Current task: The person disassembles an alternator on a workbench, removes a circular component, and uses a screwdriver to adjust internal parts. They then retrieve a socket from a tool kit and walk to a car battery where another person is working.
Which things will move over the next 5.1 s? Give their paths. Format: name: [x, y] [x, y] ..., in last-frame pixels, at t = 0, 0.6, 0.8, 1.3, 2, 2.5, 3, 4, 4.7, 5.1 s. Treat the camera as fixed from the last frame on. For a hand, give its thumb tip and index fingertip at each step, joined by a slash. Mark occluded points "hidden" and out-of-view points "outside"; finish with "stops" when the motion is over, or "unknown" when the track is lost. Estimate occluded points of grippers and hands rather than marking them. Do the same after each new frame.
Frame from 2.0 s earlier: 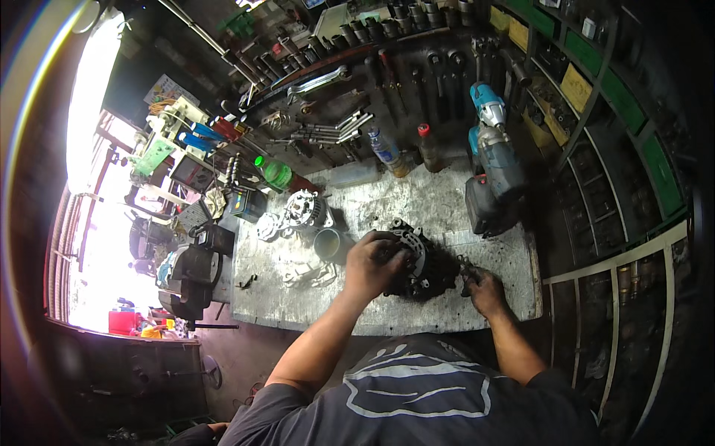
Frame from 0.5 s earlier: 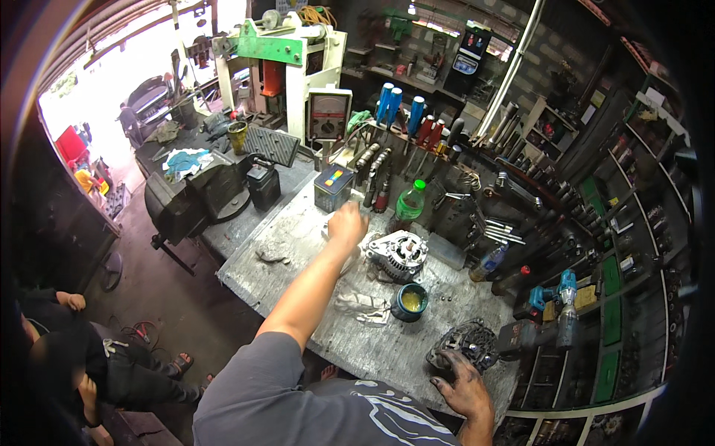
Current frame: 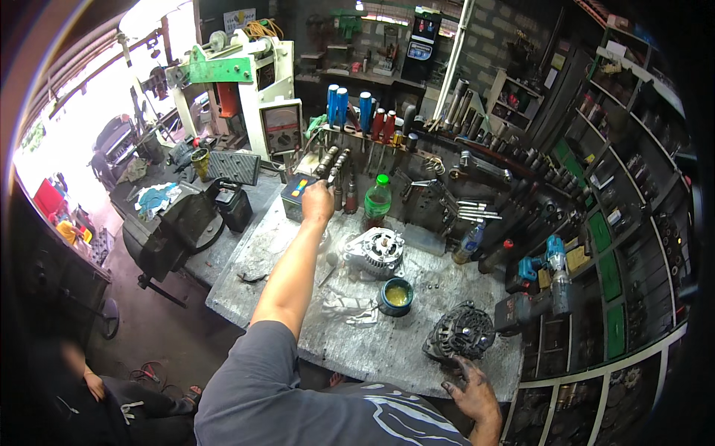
L-shaped steel socket wrench: [332, 178] [424, 297] [474, 338] [483, 346] [486, 347] [487, 339] [487, 324] [494, 321] [495, 323] [484, 339]
left hand: [334, 186]/[326, 186] [420, 305]/[414, 300] [470, 342]/[465, 338] [466, 356]/[468, 320] [471, 355]/[476, 319] [473, 357]/[484, 314] [475, 328]/[477, 311] [486, 336]/[492, 323] [470, 355]/[484, 326] [466, 353]/[481, 329]
right hand: [444, 387]/[457, 358] [453, 356]/[463, 326] [477, 346]/[471, 336] [485, 351]/[478, 357] [486, 339]/[485, 347] [482, 335]/[483, 343] [487, 326]/[488, 323] [494, 325]/[502, 314] [499, 328]/[502, 325] [485, 344]/[493, 347]

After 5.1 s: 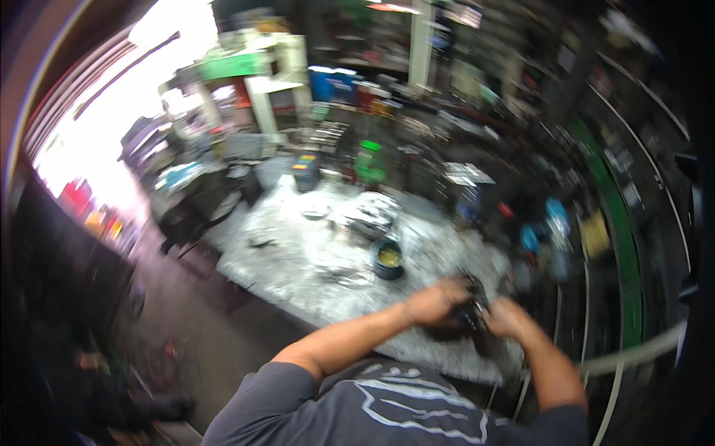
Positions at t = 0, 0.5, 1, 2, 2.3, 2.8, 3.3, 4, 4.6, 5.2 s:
L-shaped steel socket wrench: [481, 309] [483, 307] [496, 286] [480, 306] [483, 307] [500, 314] [496, 300] [484, 320] [508, 308] [494, 307]
left hand: [458, 321]/[474, 294] [453, 320]/[473, 271] [444, 320]/[454, 278] [469, 319]/[470, 269] [479, 309]/[492, 275] [481, 306]/[491, 292] [477, 307]/[492, 279] [470, 305]/[480, 290] [483, 297]/[485, 287] [473, 303]/[475, 287]
right hand: [481, 314]/[491, 319] [482, 311]/[487, 307] [496, 284]/[502, 285] [485, 309]/[489, 313] [486, 309]/[490, 311] [505, 321]/[517, 309] [493, 305]/[503, 295] [480, 310]/[479, 316] [506, 304]/[507, 299] [488, 310]/[495, 297]

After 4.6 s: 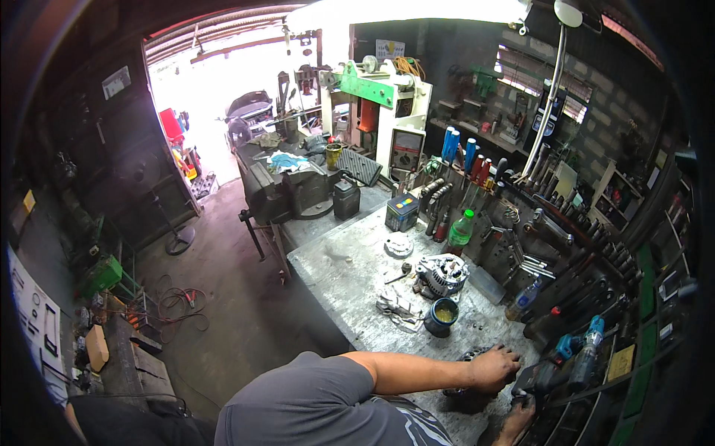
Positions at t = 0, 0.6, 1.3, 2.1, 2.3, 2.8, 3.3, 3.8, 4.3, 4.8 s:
L-shaped steel socket wrench: [520, 399] [510, 390] [501, 384] [507, 376] [506, 376] [507, 376] [505, 375] [494, 369] [500, 373] [493, 373]
left hand: [505, 380]/[510, 371] [495, 380]/[503, 367] [475, 378]/[494, 349] [484, 371]/[489, 354] [484, 370]/[491, 353] [486, 369]/[490, 354] [484, 368]/[492, 352] [477, 368]/[485, 351] [479, 364]/[487, 349] [473, 363]/[480, 345]
right hand: [520, 395]/[522, 391] [505, 391]/[516, 382] [502, 388]/[511, 367] [509, 384]/[514, 367] [510, 381]/[512, 364] [509, 382]/[512, 367] [510, 380]/[514, 363] [493, 377]/[497, 365] [495, 379]/[501, 362] [492, 374]/[504, 360]

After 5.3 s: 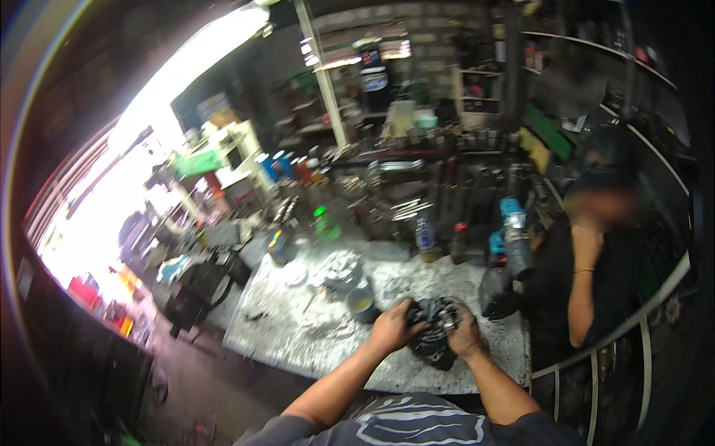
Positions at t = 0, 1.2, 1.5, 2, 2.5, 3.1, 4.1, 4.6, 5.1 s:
L-shaped steel socket wrench: [451, 317] [439, 330] [440, 329] [439, 327] [435, 326] [446, 325] [439, 283] [463, 314] [464, 318]
right hand: [444, 317]/[445, 307] [439, 325]/[444, 312] [442, 329]/[444, 318] [436, 330]/[441, 319] [430, 328]/[435, 315] [446, 324]/[448, 312] [431, 282]/[433, 284] [460, 308]/[458, 311] [459, 312]/[457, 313]

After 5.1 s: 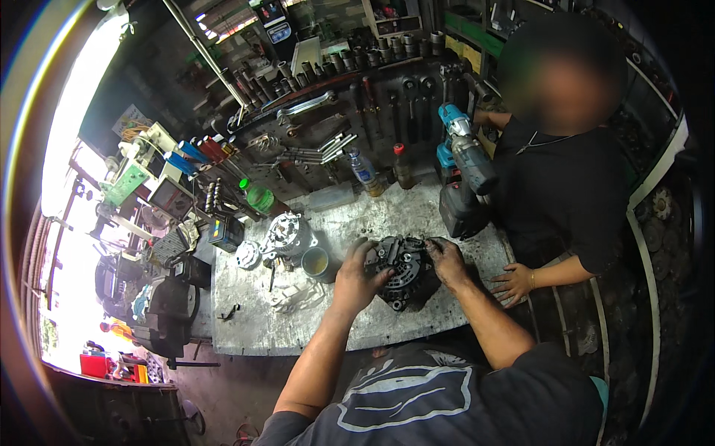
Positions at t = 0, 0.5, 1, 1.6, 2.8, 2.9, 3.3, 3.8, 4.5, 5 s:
L-shaped steel socket wrench: [433, 246] [432, 248] [431, 248] [436, 261] hidden hidden hidden hidden [451, 261] [451, 261]
left hand: [389, 271]/[369, 249] [387, 272]/[369, 246] [377, 258]/[374, 246] [381, 257]/[381, 244] [395, 259]/[391, 245] [392, 263]/[393, 246] [377, 246]/[367, 238] [364, 232]/[354, 228] [413, 290]/[391, 234] [408, 294]/[398, 236]
right hand: [425, 241]/[424, 242] [423, 245]/[422, 246] [420, 246]/[420, 247] [428, 260]/[429, 261] [399, 286]/[422, 232] [398, 286]/[421, 231] [390, 285]/[411, 232] [393, 290]/[403, 236] [411, 302]/[428, 251] [407, 302]/[431, 260]

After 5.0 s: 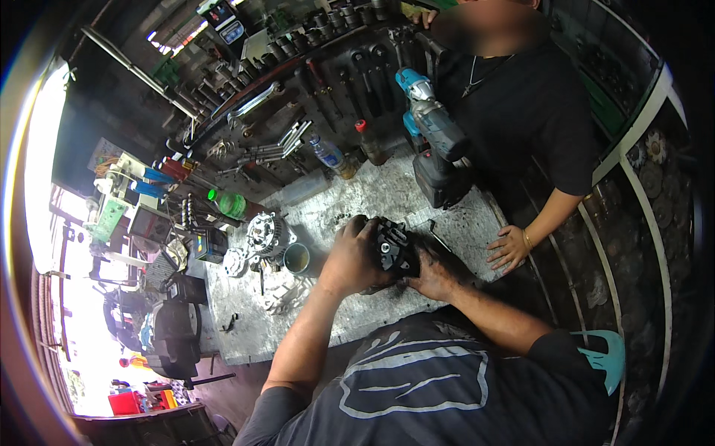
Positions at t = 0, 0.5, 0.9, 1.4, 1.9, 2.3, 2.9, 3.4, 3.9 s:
L-shaped steel socket wrench: [439, 235] [439, 235] [441, 241] [402, 206] hidden hidden hidden hidden hidden
blue-handled screwdriver: [149, 188] [149, 188] [149, 188] [149, 188] [149, 188] [145, 186] [139, 182] [182, 237] [347, 250]
left hand: [395, 277]/[374, 219] [377, 289]/[344, 234] [379, 285]/[346, 244] [349, 292]/[322, 269] [194, 242]/[183, 238] [153, 179]/[142, 179] [130, 168]/[124, 170] [186, 245]/[171, 221] [348, 279]/[342, 263]
right hand: [398, 283]/[416, 236] [410, 278]/[423, 238] [437, 256]/[440, 226] [393, 217]/[385, 189] [373, 238]/[365, 190] [413, 262]/[428, 224] [387, 256]/[395, 215] [303, 270]/[291, 205] [358, 194]/[351, 209]

